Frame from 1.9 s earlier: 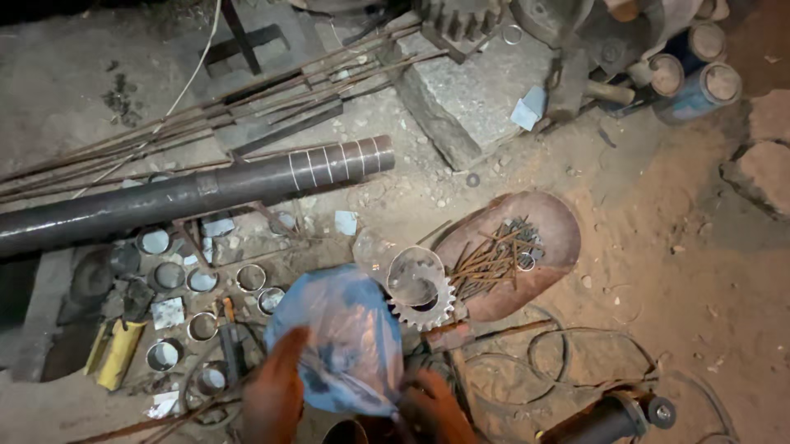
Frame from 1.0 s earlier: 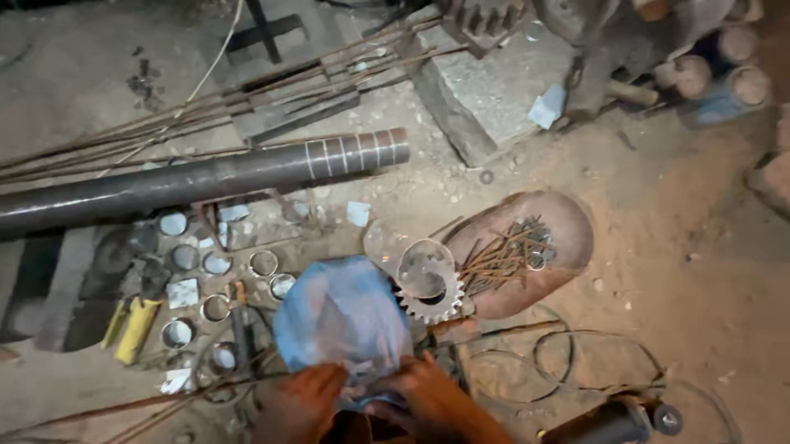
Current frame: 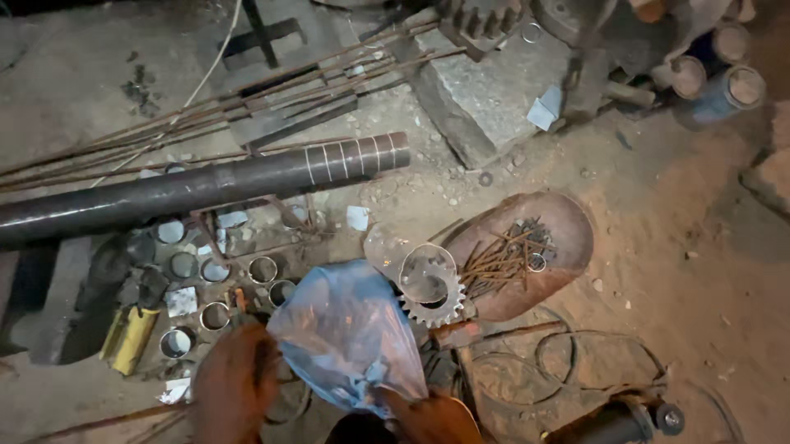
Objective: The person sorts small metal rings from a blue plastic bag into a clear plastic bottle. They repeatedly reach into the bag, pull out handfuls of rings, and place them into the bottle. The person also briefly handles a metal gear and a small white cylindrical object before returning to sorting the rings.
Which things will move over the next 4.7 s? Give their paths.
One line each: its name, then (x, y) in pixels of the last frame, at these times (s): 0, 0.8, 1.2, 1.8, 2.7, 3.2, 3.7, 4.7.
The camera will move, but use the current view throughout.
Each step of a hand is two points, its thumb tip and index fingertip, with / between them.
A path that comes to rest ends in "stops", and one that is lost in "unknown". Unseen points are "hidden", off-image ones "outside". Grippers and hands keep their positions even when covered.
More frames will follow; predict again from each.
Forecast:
blue plastic bag: (349, 333) (361, 296) (367, 285) (369, 306) (367, 335) (372, 334) (371, 347) (384, 299)
left hand: (269, 350)/(263, 339) (323, 284)/(342, 235) (358, 346)/(374, 306) (357, 350)/(370, 320) (325, 343)/(325, 305) (330, 351)/(344, 312) (351, 354)/(354, 320) (362, 275)/(360, 247)
right hand: (390, 422)/(379, 391) (386, 352)/(383, 345) (407, 315)/(396, 296) (398, 326)/(393, 315) (399, 372)/(377, 348) (351, 386)/(342, 370) (378, 383)/(361, 365) (380, 302)/(371, 293)

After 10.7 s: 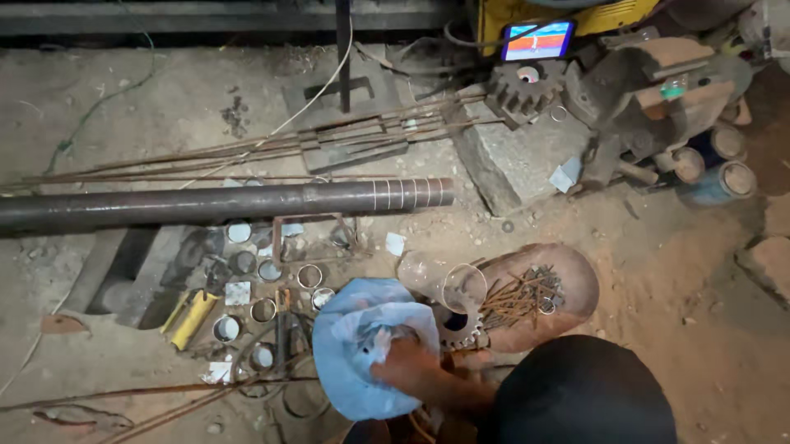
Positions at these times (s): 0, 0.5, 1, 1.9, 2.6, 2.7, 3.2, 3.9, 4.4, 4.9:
blue plastic bag: (370, 347) (374, 344) (374, 338) (364, 347) (357, 348) stops
handful of metal rings: hidden hidden hidden (407, 357) (417, 351) (414, 352) (412, 359) (404, 383) (404, 390) (411, 395)
right hand: (381, 372)/(372, 359) (378, 363)/(373, 345) (391, 372)/(390, 360) (402, 360)/(397, 349) (396, 368)/(403, 351) (397, 374)/(401, 352) (409, 375)/(410, 341) (386, 414)/(381, 366) (386, 425)/(378, 372) (401, 418)/(396, 363)

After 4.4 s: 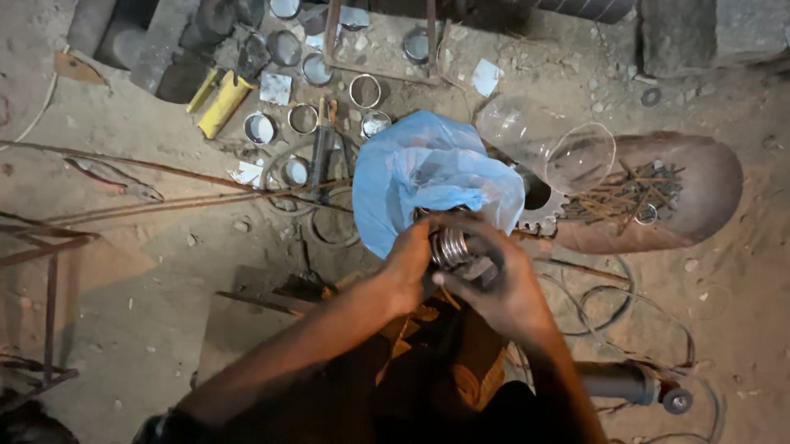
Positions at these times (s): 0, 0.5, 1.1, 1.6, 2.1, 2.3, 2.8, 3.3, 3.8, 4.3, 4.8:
blue plastic bag: (432, 183) (432, 183) (432, 183) (432, 183) (436, 202) (431, 203) (414, 191) (414, 188) (413, 187) (429, 154) (416, 176)
clear plastic bottle: (548, 143) (548, 143) (548, 143) (534, 130) stops
handful of metal rings: (449, 247) (458, 253) (581, 191) (503, 129) (503, 122) stops
left hand: (441, 216)/(466, 218) (466, 237)/(478, 240) (531, 211)/(587, 99) (520, 177)/(543, 95) (418, 183)/(422, 124) (410, 174)/(411, 148) (422, 196)/(430, 174) (411, 197)/(419, 176) (399, 196)/(407, 174) (451, 168)/(457, 149) (410, 186)/(415, 162)
right hand: (442, 281)/(447, 223) (460, 279)/(476, 220) (591, 201)/(602, 164) (595, 153)/(607, 117) (594, 206)/(597, 178) (438, 230)/(416, 217) (397, 211)/(391, 204) (403, 202)/(397, 193) (407, 196)/(400, 185) (448, 187)/(439, 174) (407, 196)/(398, 181)

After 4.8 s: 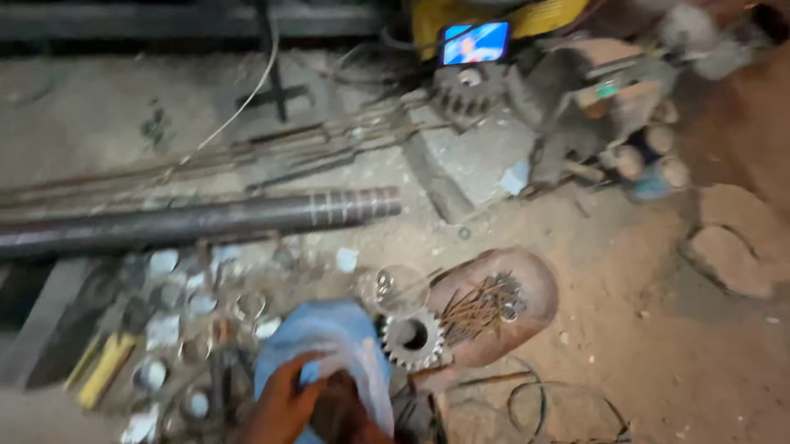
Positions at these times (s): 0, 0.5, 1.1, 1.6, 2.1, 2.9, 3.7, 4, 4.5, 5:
blue plastic bag: (326, 364) (324, 381) (321, 387) (325, 391) (325, 391) (325, 391) (329, 388) (328, 388) (324, 383) (327, 381)
clear plastic bottle: (394, 289) (394, 289) (394, 289) (394, 289) (398, 303) (384, 303) stops
handful of metal rings: hidden (347, 376) (342, 408) (427, 298) (408, 304) hidden hidden hidden hidden hidden
left hand: (321, 378)/(319, 353) (319, 371)/(325, 349) (337, 371)/(333, 335) (420, 350)/(382, 254) (419, 326)/(398, 266) (408, 333)/(373, 262) (315, 374)/(332, 339) (312, 364)/(333, 339) (305, 371)/(326, 348) (302, 362)/(322, 345)
right hand: (326, 384)/(315, 373) (326, 414)/(323, 404) (343, 417)/(334, 400) (420, 308)/(407, 281) (409, 312)/(397, 290) (425, 288)/(409, 281) (322, 401)/(330, 356) (338, 398)/(341, 372) (329, 383)/(330, 370) (334, 387)/(332, 364)

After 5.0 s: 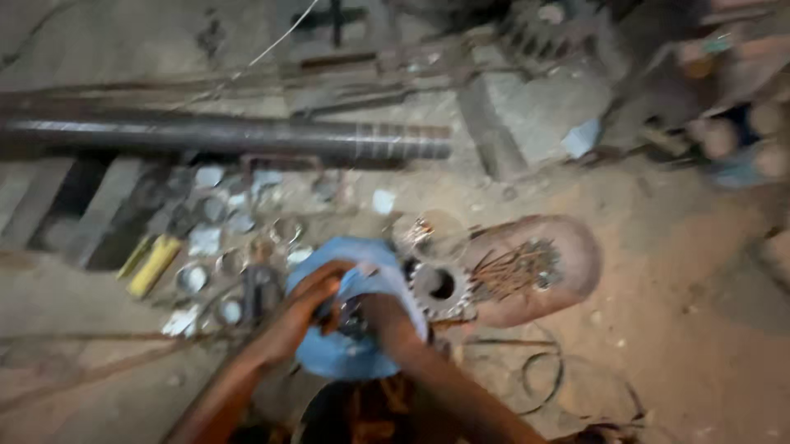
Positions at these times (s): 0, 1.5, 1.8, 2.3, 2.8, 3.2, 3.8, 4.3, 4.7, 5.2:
blue plastic bag: (355, 308) (355, 312) (355, 312) (355, 312) (355, 312) (355, 312) (356, 308) (339, 301) (326, 306) (330, 297)
clear plastic bottle: (427, 234) (436, 235) (439, 235) (432, 240) (439, 243) (415, 216) (416, 225) stops
handful of metal rings: (352, 318) (454, 235) (451, 235) (440, 250) hidden hidden hidden hidden hidden hidden
left hand: (336, 282)/(356, 271) (454, 276)/(433, 194) (455, 268)/(439, 206) (453, 270)/(441, 213) (447, 270)/(435, 211) (431, 247)/(408, 196) (346, 342)/(353, 325) (307, 311)/(306, 273) (296, 320)/(295, 277) (315, 322)/(309, 270)
right hand: (359, 317)/(360, 297) (448, 248)/(453, 206) (446, 253)/(450, 206) (441, 261)/(431, 225) (477, 235)/(478, 216) (483, 250)/(487, 228) (430, 317)/(417, 305) (370, 310)/(353, 279) (325, 320)/(325, 316) (304, 294)/(302, 285)

